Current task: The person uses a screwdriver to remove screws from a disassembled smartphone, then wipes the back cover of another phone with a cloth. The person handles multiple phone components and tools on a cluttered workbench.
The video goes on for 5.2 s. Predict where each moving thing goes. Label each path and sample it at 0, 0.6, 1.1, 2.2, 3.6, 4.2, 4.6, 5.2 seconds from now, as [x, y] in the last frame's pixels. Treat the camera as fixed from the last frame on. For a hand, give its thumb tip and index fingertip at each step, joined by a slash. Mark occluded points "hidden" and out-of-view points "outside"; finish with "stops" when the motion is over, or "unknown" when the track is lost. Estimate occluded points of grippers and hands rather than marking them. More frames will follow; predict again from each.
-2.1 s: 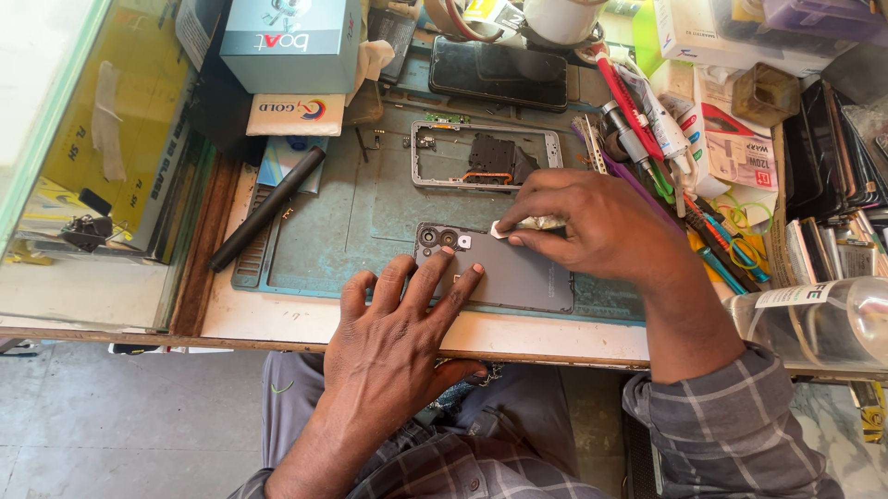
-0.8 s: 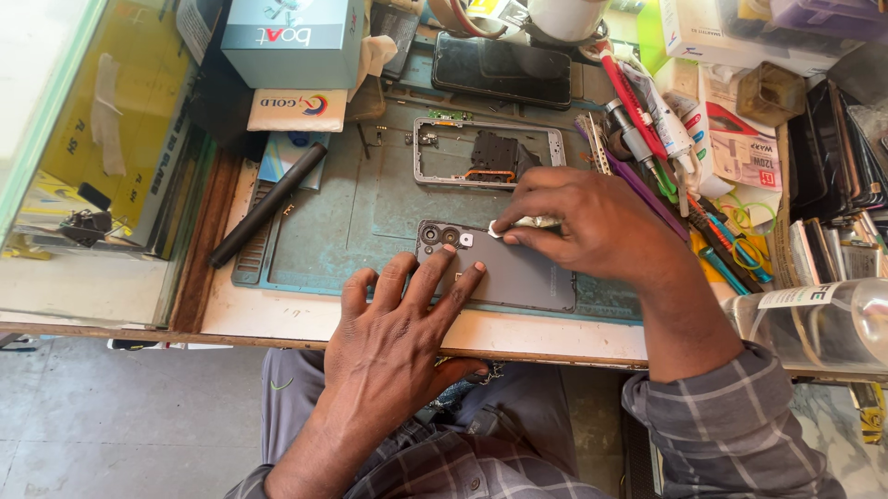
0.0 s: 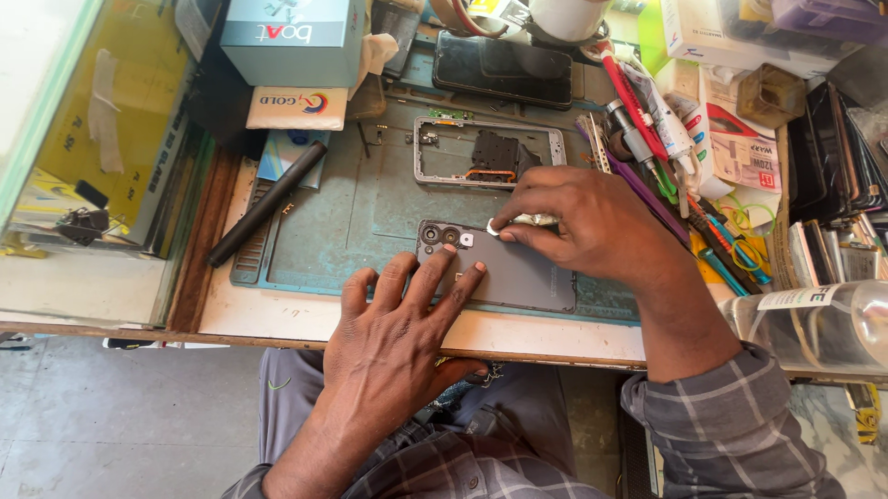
small scraper blade with wrapped handle: [526, 220] [529, 222] [526, 220] [524, 221] [570, 180] [524, 227] [506, 235] [500, 238]
left hand: [481, 382]/[479, 265] [480, 380]/[477, 266] [481, 380]/[478, 265] [479, 379]/[477, 267] [479, 373]/[473, 262] [476, 372]/[464, 267] stops
right hand: [509, 241]/[502, 223] [509, 240]/[503, 224] [509, 238]/[503, 221] [505, 239]/[503, 223] [540, 199]/[527, 170] [507, 245]/[493, 213] [489, 251]/[485, 228] [487, 249]/[483, 227]

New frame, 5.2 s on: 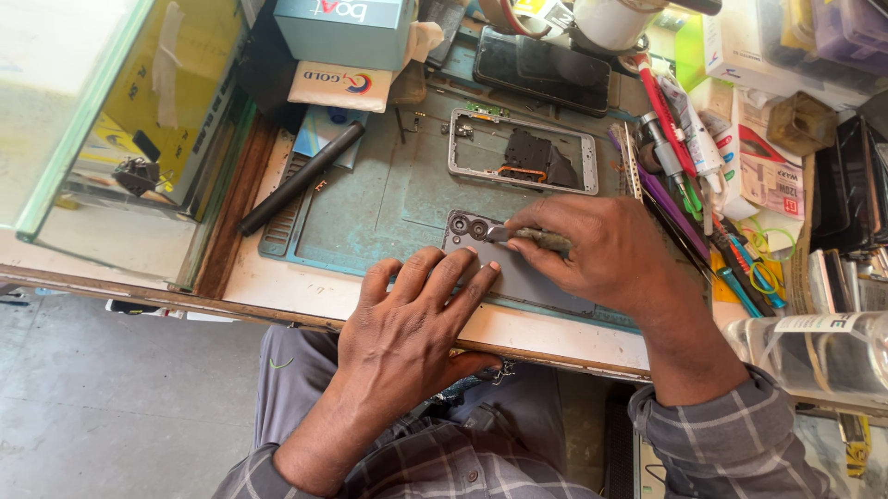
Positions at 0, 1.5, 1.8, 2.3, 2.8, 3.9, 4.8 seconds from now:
right hand: [517, 248]/[515, 226] [518, 269]/[507, 243] stops

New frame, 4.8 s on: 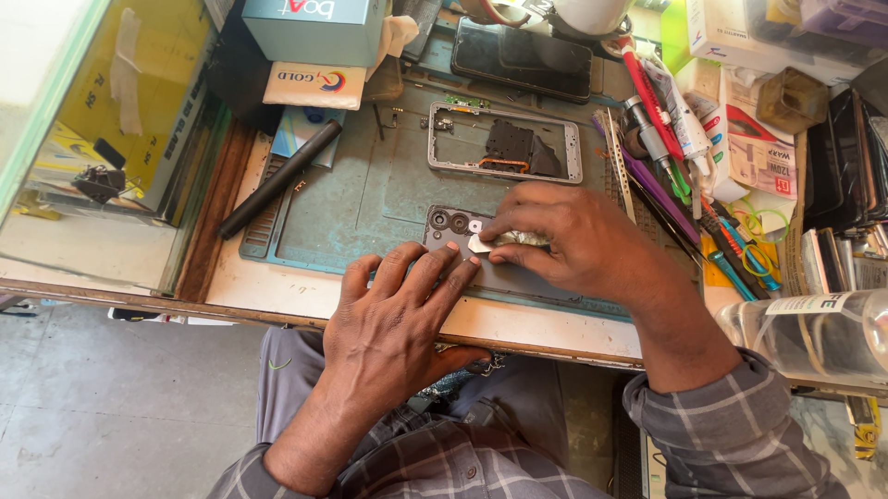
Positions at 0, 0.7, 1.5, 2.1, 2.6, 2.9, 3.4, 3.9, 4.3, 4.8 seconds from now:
small scraper blade with wrapped handle: [513, 240] [519, 256] [535, 226] [518, 244] [514, 239] [514, 240] [520, 239] [515, 240] [513, 240] [521, 247]
left hand: [482, 364]/[467, 260] [480, 362]/[459, 265] [479, 362]/[457, 256] [479, 363]/[458, 259] [479, 364]/[461, 261] [478, 364]/[461, 263] [479, 364]/[461, 262] [478, 362]/[464, 262] [479, 363]/[465, 262] [483, 326]/[451, 258]
right hand: [497, 258]/[490, 234] [509, 272]/[493, 253] [519, 255]/[502, 221] [503, 263]/[493, 238] [500, 257]/[488, 235] [501, 262]/[486, 235] [505, 258]/[497, 237] [500, 262]/[490, 236] [498, 266]/[493, 233] [509, 267]/[504, 243]

